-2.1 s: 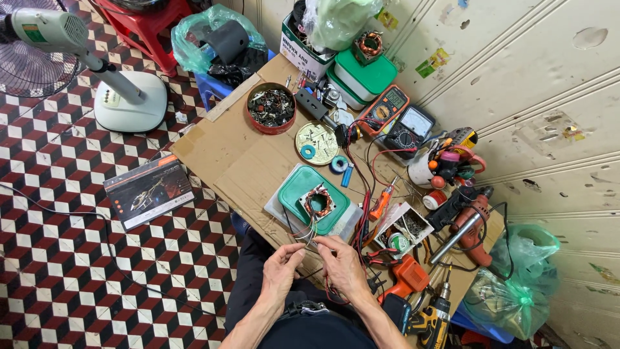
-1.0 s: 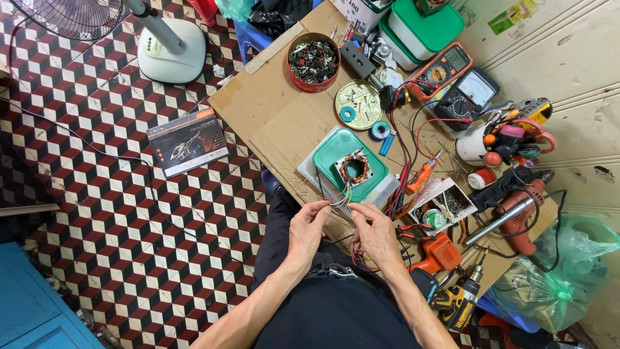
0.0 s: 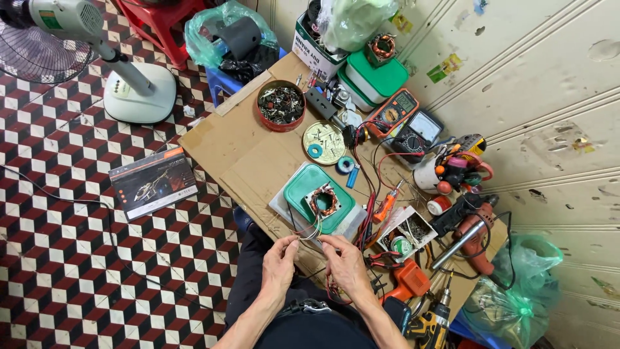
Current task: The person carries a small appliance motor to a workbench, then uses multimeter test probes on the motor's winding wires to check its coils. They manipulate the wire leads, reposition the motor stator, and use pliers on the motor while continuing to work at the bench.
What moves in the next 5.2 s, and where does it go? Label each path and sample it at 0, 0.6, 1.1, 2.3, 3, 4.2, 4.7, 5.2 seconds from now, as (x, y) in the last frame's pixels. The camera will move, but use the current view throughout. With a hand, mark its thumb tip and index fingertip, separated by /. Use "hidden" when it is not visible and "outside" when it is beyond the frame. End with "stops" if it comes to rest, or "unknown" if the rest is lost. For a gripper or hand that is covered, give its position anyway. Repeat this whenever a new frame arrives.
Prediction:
left hand: (297, 244)/(298, 240) (295, 244)/(298, 241) (296, 245)/(299, 242) (289, 239)/(288, 234) (289, 237)/(290, 232) (286, 236)/(293, 234) (288, 235)/(294, 231) (283, 233)/(289, 230)

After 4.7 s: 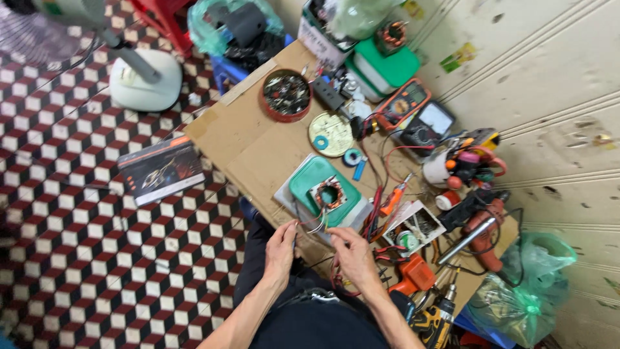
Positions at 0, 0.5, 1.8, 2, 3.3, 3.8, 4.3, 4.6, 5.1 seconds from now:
motor stator with copper windings and wire leads: (328, 195) (328, 195) (328, 195) (328, 195) (333, 179) (366, 176) (393, 173) (395, 167) (392, 175)
black multimeter test probe: (295, 242) (291, 243) (291, 242) (288, 237) (279, 160) stops
red multimeter test probe: (340, 249) (333, 254) (338, 250) (339, 251) (370, 209) hidden hidden hidden hidden
left hand: (292, 227)/(298, 223) (287, 226)/(293, 222) (290, 225)/(295, 224) (284, 226)/(287, 220) (334, 198)/(329, 159) (352, 186)/(394, 139) (371, 164)/(382, 161) (379, 152)/(383, 163) (382, 152)/(387, 169)
right hand: (330, 240)/(324, 235) (328, 239)/(322, 236) (331, 238)/(325, 234) (336, 238)/(333, 224) (363, 217)/(363, 212) (387, 177)/(380, 164) (398, 173)/(424, 170) (398, 168)/(419, 165) (405, 182)/(406, 171)

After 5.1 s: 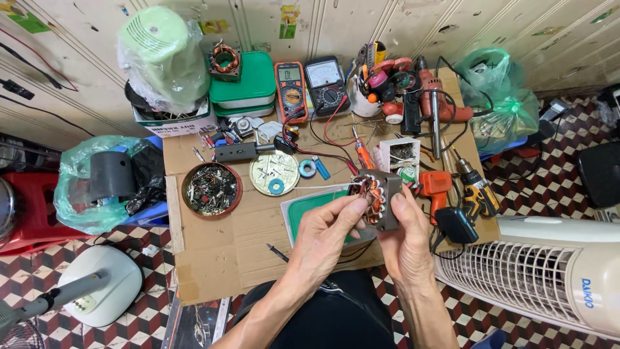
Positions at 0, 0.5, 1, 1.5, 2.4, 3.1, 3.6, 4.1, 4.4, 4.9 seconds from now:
motor stator with copper windings and wire leads: (379, 199) (376, 202) (375, 202) (376, 204) (365, 217) (349, 218) (350, 226) (355, 238) (348, 249) (341, 248)
left hand: (361, 206)/(373, 203) (360, 203)/(373, 205) (358, 209)/(369, 202) (360, 209)/(367, 203) (348, 209)/(351, 188) (341, 210)/(340, 189) (346, 214)/(347, 194) (346, 224)/(355, 207) (340, 228)/(355, 222) (335, 234)/(353, 222)
right hand: (398, 201)/(381, 180) (400, 197)/(381, 192) (398, 198)/(379, 193) (397, 201)/(380, 193) (396, 198)/(363, 193) (385, 203)/(377, 195) (369, 204)/(365, 197) (362, 203)/(358, 196) (362, 203)/(357, 204) (370, 219)/(362, 204)

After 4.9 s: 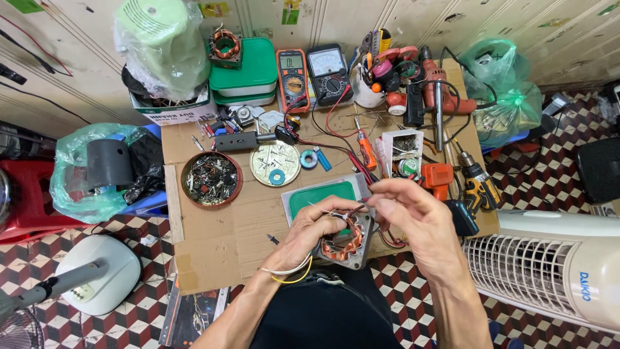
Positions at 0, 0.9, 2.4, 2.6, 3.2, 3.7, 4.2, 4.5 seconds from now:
motor stator with copper windings and wire leads: (346, 238) (346, 233) (351, 249) (350, 250) (353, 248) (346, 251) (348, 259) (346, 253)
left hand: (340, 225)/(357, 213) (346, 228)/(357, 206) (347, 230)/(361, 218) (345, 228)/(360, 219) (348, 226)/(361, 221) (343, 230)/(358, 225) (341, 237)/(366, 229) (339, 233)/(359, 225)
right hand: (376, 209)/(368, 194) (372, 226)/(367, 222) (373, 229)/(369, 220) (375, 227)/(368, 216) (371, 226)/(367, 219) (368, 222)/(361, 221) (374, 219)/(366, 223) (378, 218)/(375, 200)

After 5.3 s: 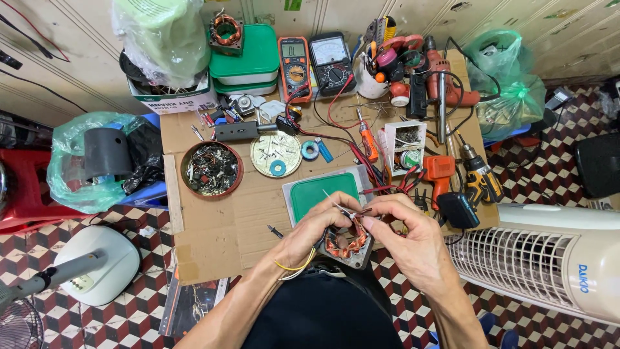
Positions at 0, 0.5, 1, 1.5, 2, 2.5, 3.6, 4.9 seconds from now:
motor stator with copper windings and wire leads: (348, 240) (352, 238) (356, 232) (352, 225) (355, 225) (351, 224) (354, 224) (351, 213)
left hand: (344, 222)/(358, 215) (349, 220)/(357, 213) (352, 216)/(355, 208) (350, 212)/(346, 199) (352, 216)/(347, 198) (349, 212)/(344, 197) (348, 208)/(352, 201) (321, 219)/(327, 209)
right hand: (367, 223)/(364, 213) (371, 219)/(369, 213) (384, 216)/(378, 202) (367, 223)/(371, 208) (375, 219)/(374, 211) (379, 213)/(369, 219) (378, 211)/(371, 205) (330, 238)/(377, 189)

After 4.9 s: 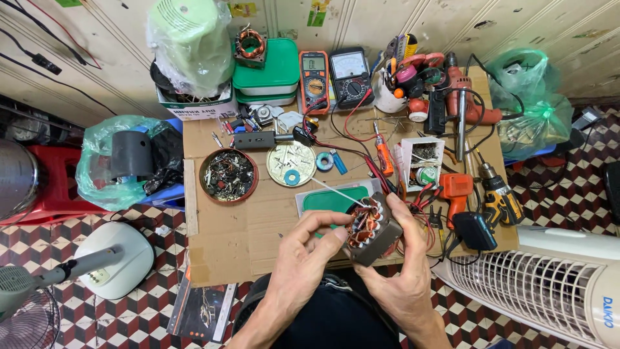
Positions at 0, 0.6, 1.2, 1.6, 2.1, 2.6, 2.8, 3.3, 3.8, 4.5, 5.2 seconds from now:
motor stator with copper windings and wire leads: (372, 230) (363, 230) (362, 231) (360, 232) (359, 232) (359, 227) (359, 228) (343, 226) (355, 219) (375, 195) (361, 172)
left hand: (342, 234)/(348, 224) (343, 224)/(351, 225) (351, 237)/(348, 229) (345, 232)/(346, 228) (345, 231)/(342, 225) (343, 226)/(343, 216) (345, 228)/(343, 215) (335, 223)/(332, 216) (344, 225)/(316, 197) (380, 206)/(365, 194) (354, 170)/(355, 159)
right hand: (349, 253)/(401, 208) (352, 255)/(383, 209) (357, 253)/(378, 216) (358, 255)/(371, 219) (341, 252)/(373, 208) (339, 249)/(377, 203) (342, 248)/(378, 203) (331, 246)/(359, 205) (341, 232)/(376, 205) (365, 208)/(398, 193) (406, 189)/(409, 186)

